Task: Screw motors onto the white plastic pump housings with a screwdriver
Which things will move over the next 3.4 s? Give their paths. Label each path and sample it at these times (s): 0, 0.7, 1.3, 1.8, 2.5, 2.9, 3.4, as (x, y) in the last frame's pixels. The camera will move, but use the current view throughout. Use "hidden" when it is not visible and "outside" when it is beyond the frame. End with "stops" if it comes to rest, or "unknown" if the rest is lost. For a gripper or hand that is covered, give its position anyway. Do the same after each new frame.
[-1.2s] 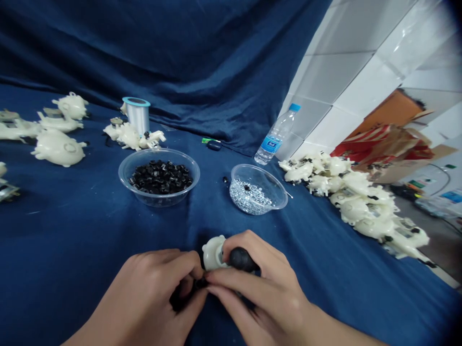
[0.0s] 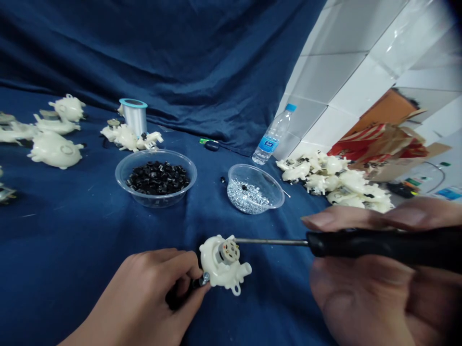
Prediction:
black-handled screwdriver: hidden (306, 265) (293, 264) (308, 267) (303, 271) (310, 272) (323, 284)

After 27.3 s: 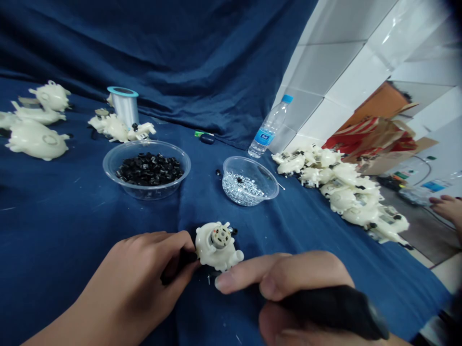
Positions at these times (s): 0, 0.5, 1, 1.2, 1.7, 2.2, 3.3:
black-handled screwdriver: hidden (317, 283) (291, 271) (278, 259) (274, 259) (261, 260) (279, 266)
small silver screw: hidden (216, 281) (206, 299) (201, 285) stops

